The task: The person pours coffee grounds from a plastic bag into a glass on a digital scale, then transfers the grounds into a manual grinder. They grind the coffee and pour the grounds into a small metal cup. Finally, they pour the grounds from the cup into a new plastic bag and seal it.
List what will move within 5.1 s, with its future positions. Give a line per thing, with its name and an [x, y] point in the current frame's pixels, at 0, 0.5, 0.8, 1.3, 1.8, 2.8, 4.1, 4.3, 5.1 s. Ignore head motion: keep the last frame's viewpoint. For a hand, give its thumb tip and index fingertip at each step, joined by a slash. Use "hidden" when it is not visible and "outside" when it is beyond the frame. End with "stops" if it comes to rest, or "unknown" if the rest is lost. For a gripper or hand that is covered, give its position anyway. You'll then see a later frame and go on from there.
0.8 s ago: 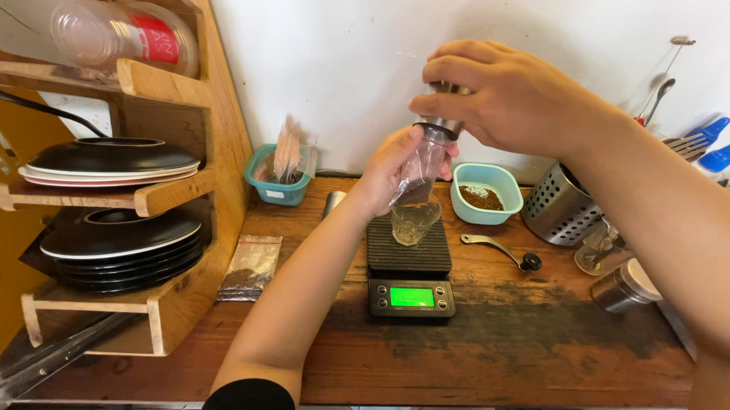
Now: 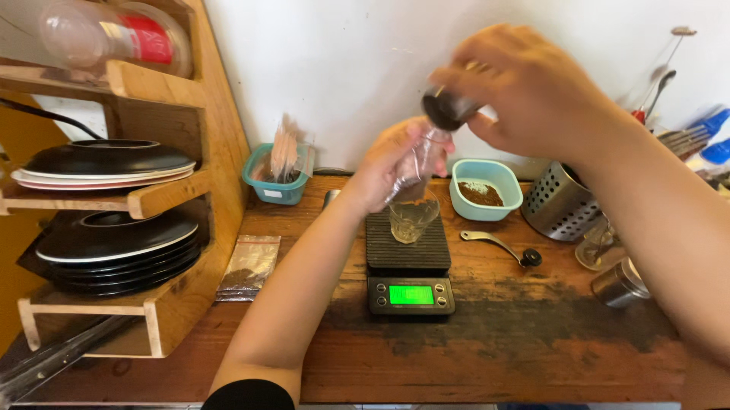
small metal cup: [453, 100] [503, 248] [492, 261] stops
clear zip bag with coffee grounds: [416, 163] [413, 154] [415, 156] [432, 172] [440, 151] [441, 169] [439, 165] [440, 166] [269, 208]
left hand: [420, 128]/[448, 138] [407, 118]/[450, 113] [408, 120]/[452, 113] [434, 144]/[463, 119] [440, 134]/[443, 130] [443, 140]/[445, 137] [433, 128]/[439, 129] [442, 138]/[444, 139] [269, 229]/[260, 217]
right hand: [476, 115]/[436, 80] [491, 272]/[498, 238] [480, 286]/[494, 241] [464, 145]/[463, 147] [461, 131]/[468, 127] [448, 141]/[456, 138] [460, 140]/[467, 136] [461, 139]/[468, 137] [281, 202]/[290, 189]

